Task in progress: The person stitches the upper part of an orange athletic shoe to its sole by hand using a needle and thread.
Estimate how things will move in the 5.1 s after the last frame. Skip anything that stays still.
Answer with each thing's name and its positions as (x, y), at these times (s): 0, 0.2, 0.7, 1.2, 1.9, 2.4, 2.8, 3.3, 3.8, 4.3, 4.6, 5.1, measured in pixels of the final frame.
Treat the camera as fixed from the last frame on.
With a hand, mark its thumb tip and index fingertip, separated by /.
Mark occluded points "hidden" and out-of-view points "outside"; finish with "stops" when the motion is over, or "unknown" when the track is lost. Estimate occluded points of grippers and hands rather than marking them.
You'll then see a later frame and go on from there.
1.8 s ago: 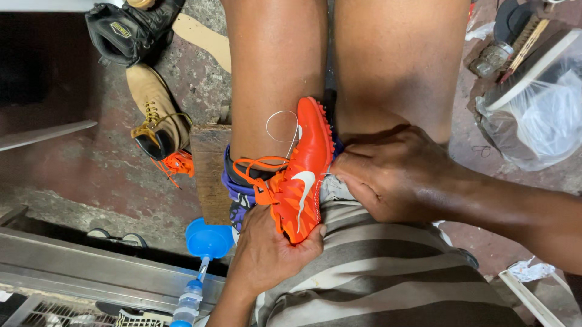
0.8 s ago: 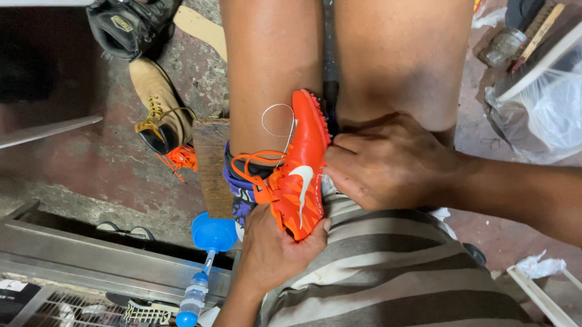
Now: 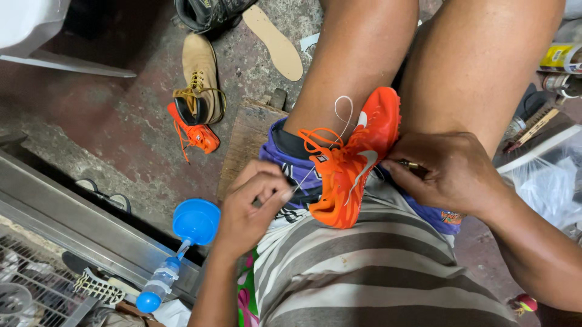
orange spiked athletic shoe: (357, 162) (356, 162) (354, 158) (348, 159) (374, 159) (354, 163) (352, 159) (357, 159) (360, 156) (364, 152) (389, 121) (389, 126)
brass-handled stitching awl: (409, 165) (407, 165) (411, 164) (395, 166) (450, 168) (431, 163) hidden hidden hidden hidden hidden (437, 149)
white stitching thread: (307, 176) (291, 185) (333, 139) (340, 131) hidden hidden hidden hidden hidden (408, 141) (418, 138) (438, 132)
left hand: (289, 194)/(286, 191) (269, 200)/(266, 198) (306, 184)/(304, 179) (302, 187)/(314, 191) (342, 182)/(345, 186) (333, 177)/(346, 184) (342, 169)/(351, 175) (350, 171)/(354, 176) (348, 168)/(350, 177) (327, 170)/(331, 167) (374, 138)/(373, 96) (410, 128)/(402, 71)
right hand: (387, 165)/(388, 157) (385, 165)/(387, 156) (397, 170)/(383, 156) (395, 170)/(391, 163) (423, 171)/(413, 164) (409, 163)/(405, 158) (404, 160)/(399, 155) (405, 164)/(399, 152) (387, 166)/(426, 163) (406, 163)/(422, 150) (440, 167)/(418, 137) (423, 153)/(409, 141)

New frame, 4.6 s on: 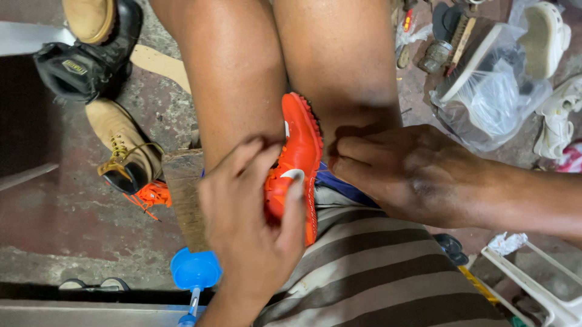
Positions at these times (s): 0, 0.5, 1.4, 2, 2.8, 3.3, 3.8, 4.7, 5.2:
orange spiked athletic shoe: (298, 168) (305, 162) (307, 166) (307, 151) (310, 168) (311, 156) (315, 161) (312, 177) (321, 175)
brass-handled stitching awl: hidden (359, 170) hidden hidden (347, 184) (398, 180) (442, 101) (392, 164) (371, 165)
white stitching thread: (336, 169) (342, 171) (352, 166) (361, 164) (318, 169) (342, 176) (371, 131) (362, 156) (374, 168)
left hand: (294, 185)/(270, 156) (331, 150)/(295, 104) (307, 184)/(274, 156) (342, 185)/(347, 163) (294, 168)/(288, 142) (338, 193)/(347, 142) (360, 202)/(331, 120) (235, 246)/(235, 235) (273, 203)/(263, 199)
right hand: (371, 182)/(338, 164) (348, 179)/(330, 173) (400, 183)/(381, 166) (400, 178)/(386, 157) (334, 189)/(338, 177) (399, 203)/(387, 215) (419, 95)/(423, 88) (387, 183)/(371, 136) (340, 183)/(358, 132)

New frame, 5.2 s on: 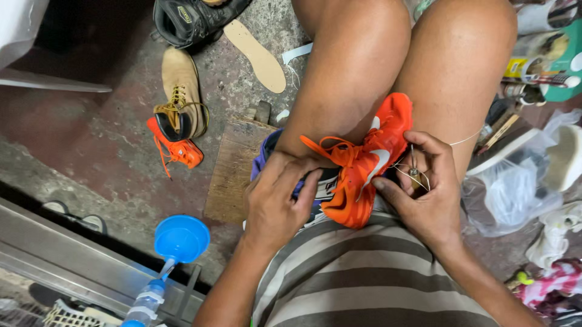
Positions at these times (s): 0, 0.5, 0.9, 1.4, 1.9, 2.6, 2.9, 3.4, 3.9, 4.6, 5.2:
orange spiked athletic shoe: (371, 163) (380, 156) (381, 158) (380, 160) (381, 158) (374, 154) (368, 151) (374, 157) (371, 152) (381, 148) (357, 159)
brass-handled stitching awl: (414, 173) (419, 172) (419, 170) (418, 178) (420, 179) (407, 175) (400, 169) (422, 168) (408, 171) (416, 169) (442, 189)
white stitching thread: (416, 176) (431, 154) (424, 159) (419, 158) (420, 159) (430, 141) (417, 147) (398, 162) (399, 156) (417, 145) (415, 152)
left hand: (319, 173)/(315, 163) (361, 187)/(365, 167) (352, 196)/(357, 181) (355, 185)/(349, 179) (334, 182)/(325, 188) (327, 186)/(307, 204) (238, 206)/(229, 233) (225, 182)/(211, 195) (343, 190)/(331, 186) (324, 184)/(303, 202) (323, 179)/(305, 204)
right hand: (377, 182)/(412, 139) (380, 194)/(419, 137) (391, 192)/(416, 137) (374, 204)/(408, 139) (375, 200)/(406, 138) (358, 198)/(393, 134) (358, 188)/(385, 137) (375, 180)/(406, 127) (364, 184)/(391, 126) (370, 176)/(402, 119) (396, 207)/(426, 139)

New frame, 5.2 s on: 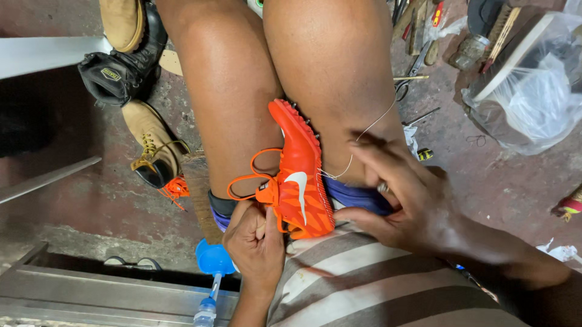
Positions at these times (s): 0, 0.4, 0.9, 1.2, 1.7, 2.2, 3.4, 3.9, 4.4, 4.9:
orange spiked athletic shoe: (299, 174) (294, 175) (294, 175) (298, 178) (292, 171) (294, 166) (295, 171) (296, 166) stops
brass-handled stitching awl: (383, 186) (326, 172) (373, 165) (388, 158) (320, 179) (332, 160) (331, 165) (325, 156) stops
white stitching thread: (353, 150) (364, 139) (333, 171) (339, 172) (349, 123) (353, 112) (374, 127) stops
left hand: (271, 206)/(260, 235) (255, 217)/(255, 244) (268, 221)/(269, 209) (290, 210)/(279, 219) (284, 217)/(273, 232) (309, 232)/(289, 198) (299, 203)/(300, 187) (307, 199)/(307, 197) (310, 197)/(307, 187) (307, 198)/(304, 184)
right hand: (342, 217)/(354, 137) (308, 197)/(328, 171) (345, 173)/(355, 169) (356, 168)/(366, 175) (292, 171)/(307, 174) (305, 157)/(315, 162) (350, 174)/(330, 154) (355, 176)/(332, 150) (353, 170)/(327, 145) (350, 173)/(326, 152)

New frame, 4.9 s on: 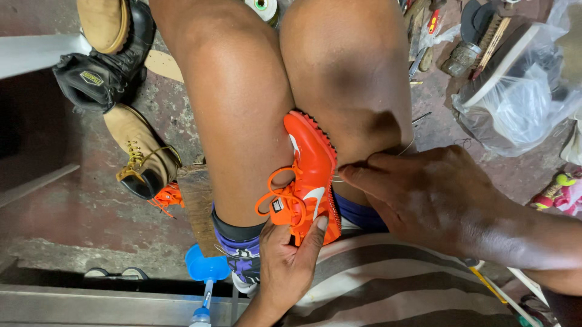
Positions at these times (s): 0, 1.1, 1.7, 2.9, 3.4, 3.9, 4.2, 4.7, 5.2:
orange spiked athletic shoe: (310, 180) (310, 183) (311, 183) (306, 181) (306, 179) (307, 181) (309, 177) (347, 198) (333, 189)
brass-handled stitching awl: (340, 174) (338, 177) (337, 173) hidden hidden (335, 178) (363, 186) (411, 200) (408, 155)
white stitching thread: (405, 148) (405, 148) (405, 148) hidden hidden hidden hidden (243, 189) (434, 149)
left hand: (324, 220)/(318, 204) (323, 227)/(316, 209) (324, 225)/(318, 209) (323, 220)/(315, 205) (322, 216)/(314, 205) (325, 223)/(317, 211) (313, 230)/(307, 228) (324, 226)/(306, 182) (311, 219)/(302, 177)
right hand: (370, 195)/(344, 173) (372, 187)/(336, 178) (357, 182)/(362, 174) (352, 180)/(359, 176) (340, 183)/(353, 176) (338, 182)/(362, 178) (354, 192)/(358, 184) (385, 201)/(380, 192) (390, 201)/(341, 189)

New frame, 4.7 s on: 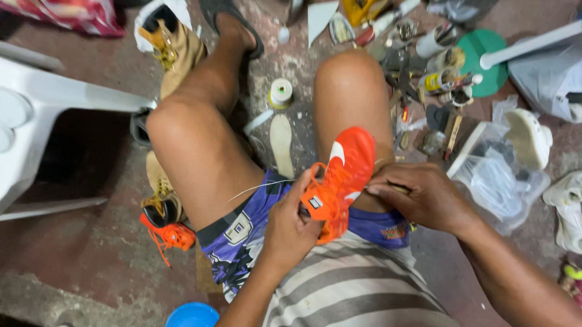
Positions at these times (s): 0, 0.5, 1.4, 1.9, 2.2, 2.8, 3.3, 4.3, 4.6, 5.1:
orange spiked athletic shoe: (342, 182) (331, 173) (330, 166) (320, 174) (315, 173) (317, 173) (353, 172) (375, 175) (373, 174) (376, 167)
brass-handled stitching awl: (393, 188) (384, 143) (350, 138) (366, 141) (369, 139) (380, 150) (437, 153) (420, 159) (410, 163) hidden
white stitching thread: (259, 187) (411, 162) (411, 162) (411, 162) (411, 162) (411, 162) (411, 162) hidden hidden hidden
left hand: (323, 208)/(311, 167) (314, 181)/(309, 155) (316, 152)/(305, 120) (311, 159)/(309, 138) (320, 161)/(306, 148) (325, 166)/(310, 149) (354, 167)/(343, 149) (312, 197)/(304, 190) (357, 183)/(362, 168) (351, 181)/(353, 161)
right hand: (373, 190)/(369, 183) (376, 188)/(339, 190) (350, 173)/(324, 172) (329, 182)/(309, 159) (326, 190)/(312, 157) (325, 194)/(317, 156) (444, 233)/(425, 191) (402, 167)/(392, 160) (393, 168)/(382, 165) (396, 165)/(388, 160)

